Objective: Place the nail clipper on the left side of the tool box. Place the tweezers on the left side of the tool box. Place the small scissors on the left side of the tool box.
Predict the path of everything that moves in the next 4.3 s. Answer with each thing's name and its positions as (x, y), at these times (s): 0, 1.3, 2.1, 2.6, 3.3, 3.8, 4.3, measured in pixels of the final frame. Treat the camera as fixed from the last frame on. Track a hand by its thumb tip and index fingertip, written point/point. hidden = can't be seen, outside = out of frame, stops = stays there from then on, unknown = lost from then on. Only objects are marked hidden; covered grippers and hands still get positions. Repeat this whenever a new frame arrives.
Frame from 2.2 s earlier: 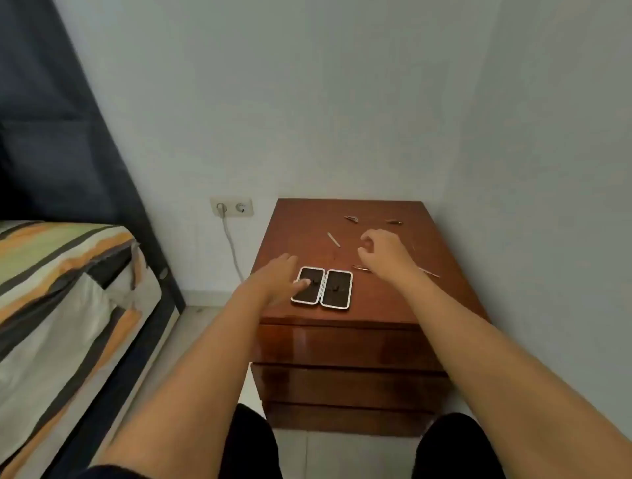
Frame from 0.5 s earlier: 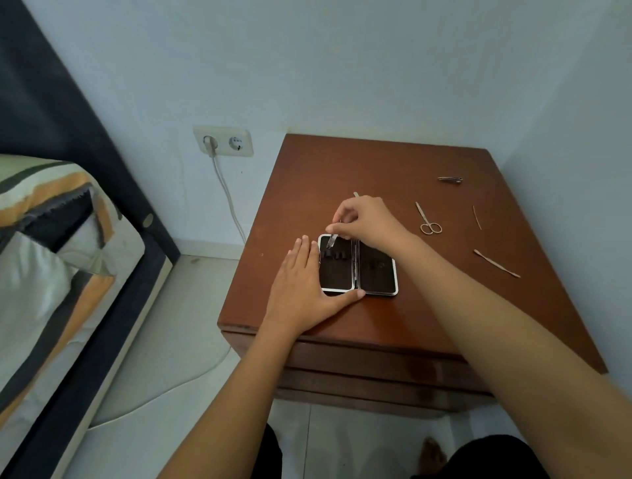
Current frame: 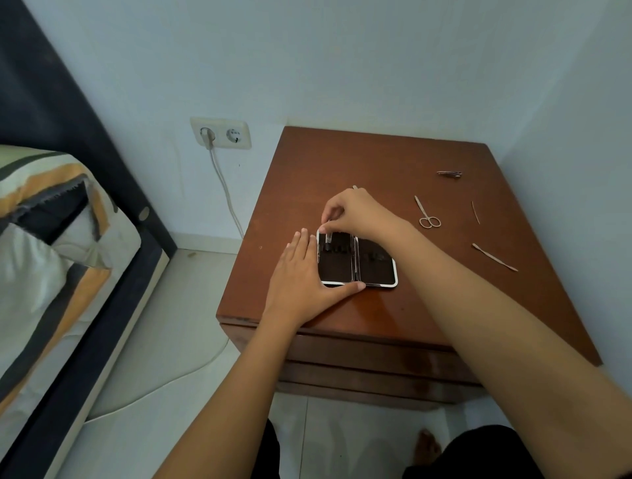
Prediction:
large nail clipper: (328, 236) (334, 250) stops
small nail clipper: (450, 174) (442, 178) (347, 230) (343, 248) (354, 257) stops
small scissors: (427, 215) (427, 215) (427, 215) (427, 215) (427, 215) (425, 214) (379, 271)
left hand: (363, 282)/(315, 227) (365, 281)/(316, 223) (361, 275)/(317, 222) (361, 276)/(320, 223) (360, 293)/(328, 245) (363, 286)/(325, 230) (359, 288)/(325, 236)
right hand: (316, 230)/(322, 226) (445, 179)/(439, 177) (339, 223)/(347, 217) (339, 240)/(339, 239) (357, 255)/(347, 238) (424, 218)/(432, 225) (380, 270)/(385, 283)

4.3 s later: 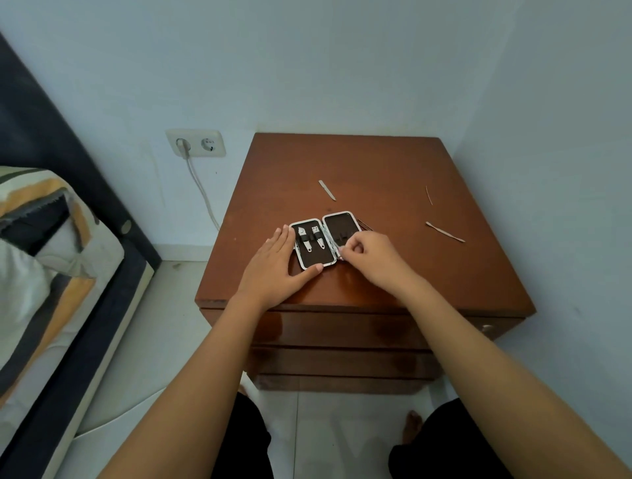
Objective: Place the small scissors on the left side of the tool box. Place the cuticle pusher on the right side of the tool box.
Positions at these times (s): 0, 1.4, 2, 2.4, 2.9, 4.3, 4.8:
small scissors: (341, 249) (310, 245) stops
metal tweezers: (373, 233) (373, 233) (372, 230) (366, 206) (342, 212) (345, 238) (345, 238)
flat nail file: (327, 190) (327, 190) (327, 190) (327, 190) (327, 190) (325, 187) (386, 217)
left hand: (323, 264)/(292, 223) (307, 262)/(294, 227) (310, 262)/(293, 227) stops
right hand: (341, 248)/(346, 258) (316, 263)/(314, 248) (382, 237)/(373, 227) (368, 210)/(369, 184) (342, 217)/(338, 191) (324, 204)/(324, 202) (394, 233)/(381, 224)

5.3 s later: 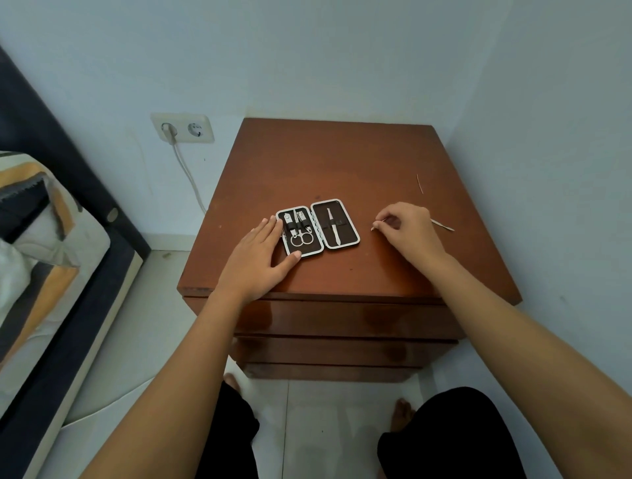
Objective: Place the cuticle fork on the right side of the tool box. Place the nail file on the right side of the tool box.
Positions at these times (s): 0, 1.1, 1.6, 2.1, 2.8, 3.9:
flat nail file: (376, 226) (375, 222) (333, 236) (331, 236) (326, 227) (326, 227)
double-ended cuticle pusher: (440, 224) (440, 224) (440, 224) (440, 224) (440, 224) (406, 230)
right hand: (378, 223)/(377, 222) (385, 226)/(384, 226) (338, 239)/(333, 234) (331, 244)/(333, 229) (396, 227)/(406, 208) (406, 235)/(415, 237)

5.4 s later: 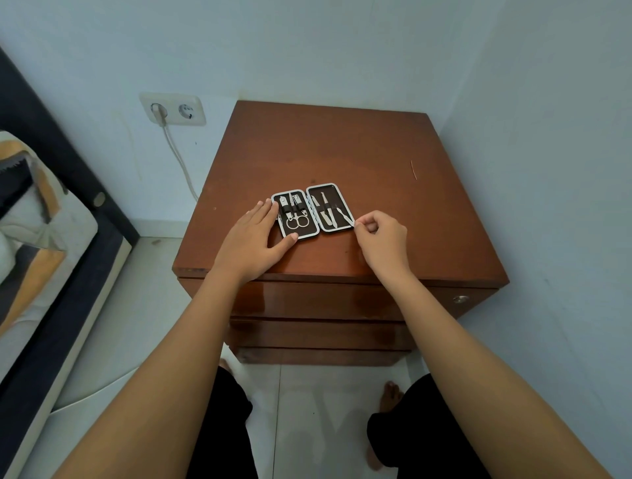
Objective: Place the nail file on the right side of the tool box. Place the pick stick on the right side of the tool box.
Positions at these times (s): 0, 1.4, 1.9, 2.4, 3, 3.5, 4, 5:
double-ended cuticle pusher: (347, 217) (339, 206) stops
thin metal pick stick: (414, 169) (414, 169) (414, 169) (405, 172) (372, 211) (364, 205) (342, 215) (336, 209)
right hand: (363, 221)/(355, 226) (341, 224)/(344, 206) (384, 196)/(385, 179) (391, 192)/(403, 176) (376, 221)/(380, 206) (373, 207)/(371, 216) (351, 216)/(345, 216) (340, 228)/(343, 211)

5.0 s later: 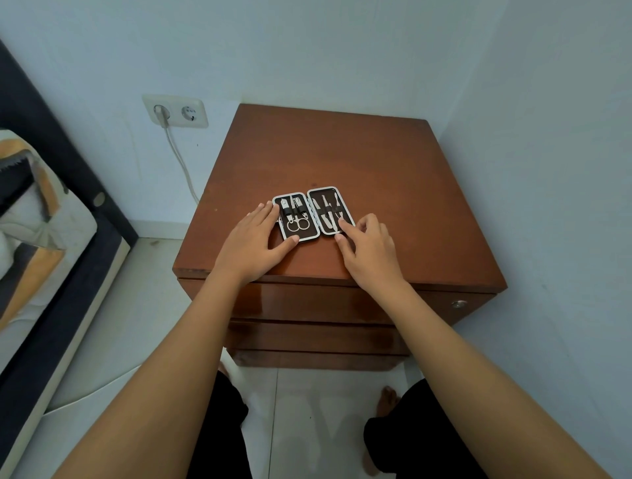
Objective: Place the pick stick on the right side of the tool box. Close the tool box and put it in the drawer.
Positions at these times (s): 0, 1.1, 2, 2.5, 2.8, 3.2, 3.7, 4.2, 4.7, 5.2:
checkered manicure case: (312, 214) (343, 216) (344, 226) (344, 226) (344, 226) (344, 226) (344, 226) (338, 225) (340, 256) (324, 333)
wooden drawer with lock: (334, 303) (334, 303) (334, 303) (334, 304) (336, 319) (338, 413) (341, 429) stops
left hand: (297, 234)/(278, 198) (328, 244)/(314, 221) (290, 228)/(278, 215) (182, 268)/(187, 260) (180, 289)/(180, 284) (145, 412)/(132, 390) (151, 374)/(131, 346) (284, 230)/(268, 201) stops
right hand: (340, 232)/(343, 215) (381, 196)/(372, 191) (400, 242)/(399, 235) (502, 292)/(504, 287) (503, 311)/(502, 304) (551, 421)/(549, 405) (532, 391)/(534, 365) (326, 227)/(332, 190) (312, 264)/(325, 223) (304, 352)/(305, 306)

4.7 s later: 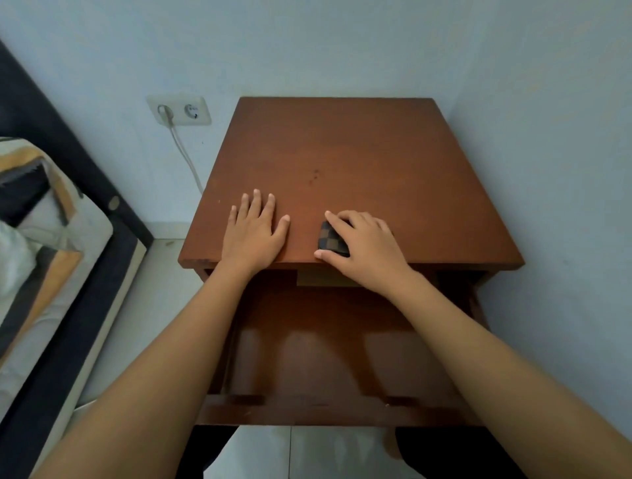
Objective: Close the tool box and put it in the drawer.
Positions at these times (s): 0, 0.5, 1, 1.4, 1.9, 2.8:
checkered manicure case: (344, 238) (333, 318) (339, 324) (358, 389) (358, 389) hidden
wooden drawer with lock: (346, 412) (346, 412) (346, 412) (346, 412) (356, 393) (344, 293)
left hand: (286, 215)/(270, 190) (288, 217)/(271, 193) (286, 224)/(271, 201) (302, 374)/(289, 327) (294, 402)/(299, 376) (300, 278)/(283, 252)
right hand: (316, 247)/(327, 206) (313, 339)/(313, 293) (329, 338)/(329, 297) (352, 381)/(354, 340) (365, 398)/(358, 381) (359, 277)/(361, 255)

